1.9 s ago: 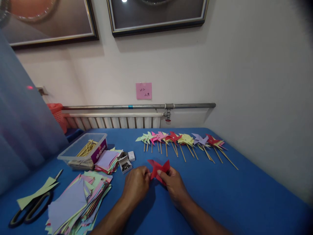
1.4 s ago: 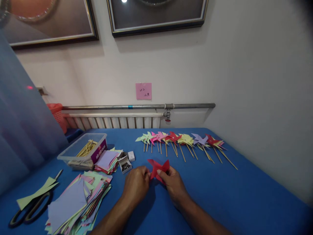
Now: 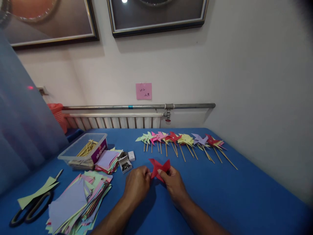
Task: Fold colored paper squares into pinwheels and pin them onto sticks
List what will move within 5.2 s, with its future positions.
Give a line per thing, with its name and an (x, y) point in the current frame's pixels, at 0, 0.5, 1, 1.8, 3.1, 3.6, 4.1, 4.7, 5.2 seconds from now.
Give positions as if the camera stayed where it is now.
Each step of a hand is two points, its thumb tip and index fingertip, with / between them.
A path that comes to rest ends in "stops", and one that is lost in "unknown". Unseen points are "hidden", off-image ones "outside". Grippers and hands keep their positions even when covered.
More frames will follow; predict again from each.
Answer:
wooden stick: (150, 173) (150, 173) (150, 174) (151, 175) (151, 174) (150, 172) (149, 168) (142, 169) (135, 165)
left hand: (147, 174)/(149, 178) (146, 174)/(149, 178) (146, 174)/(150, 179) (148, 175)/(151, 181) (148, 174)/(151, 178) (149, 174)/(150, 176) (148, 171)/(148, 174) (145, 166)/(145, 162) (139, 160)/(137, 157)

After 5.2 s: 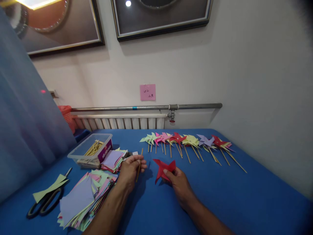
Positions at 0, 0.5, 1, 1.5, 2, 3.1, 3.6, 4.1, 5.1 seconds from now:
wooden stick: (139, 165) (142, 158) (155, 170) (155, 173) (155, 173) hidden (78, 172) stops
left hand: (143, 161)/(142, 157) (140, 162)/(146, 160) (150, 172)/(156, 177) (152, 174)/(155, 180) (152, 174)/(155, 180) unknown

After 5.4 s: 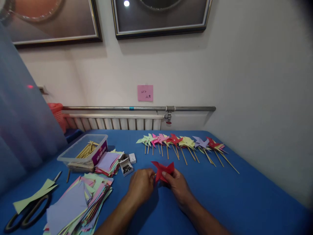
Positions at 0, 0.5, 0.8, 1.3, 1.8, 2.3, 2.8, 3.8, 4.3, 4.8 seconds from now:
red paper pinwheel: (163, 172) (163, 172) (163, 172) (162, 172) (162, 171) (162, 171) (163, 171) (164, 171) (164, 171) (151, 155)
wooden stick: (155, 174) (155, 175) (155, 175) (155, 175) (155, 175) (155, 175) (155, 176) (156, 178) (153, 181) (149, 181)
left hand: (151, 175)/(153, 183) (152, 176)/(154, 184) (152, 176)/(155, 183) (151, 177)/(154, 183) (151, 176)/(154, 183) (152, 176)/(154, 183) (152, 176)/(154, 183) (153, 179)/(153, 186) (154, 183)/(153, 187) (154, 167)/(148, 172)
right hand: (160, 170)/(161, 170) (159, 171)/(161, 170) (159, 171)/(160, 169) (159, 170)/(160, 169) (159, 170)/(159, 169) (160, 170)/(159, 169) (160, 170)/(160, 169) (161, 169)/(162, 168) (162, 169)/(162, 170) (158, 172)/(160, 179)

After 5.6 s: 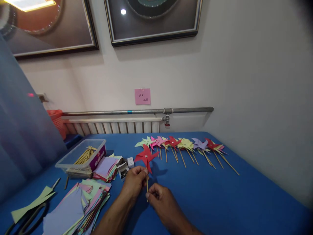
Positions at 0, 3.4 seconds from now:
red paper pinwheel: (146, 157) (190, 143)
wooden stick: (147, 184) (198, 158)
left hand: (149, 169)/(146, 175) (155, 181)/(152, 187)
right hand: (145, 195)/(148, 198) (206, 163)/(204, 166)

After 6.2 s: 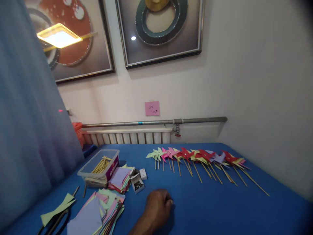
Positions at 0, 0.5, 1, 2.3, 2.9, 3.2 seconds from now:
lavender paper square with diagonal cuts: (120, 177) (120, 177) (121, 176) (169, 191) (172, 194) (174, 198)
left hand: (172, 202)/(175, 204) (171, 202)/(175, 205) (140, 173)/(140, 177) (160, 186)/(163, 192) (168, 183)/(162, 189) (168, 181)/(164, 190)

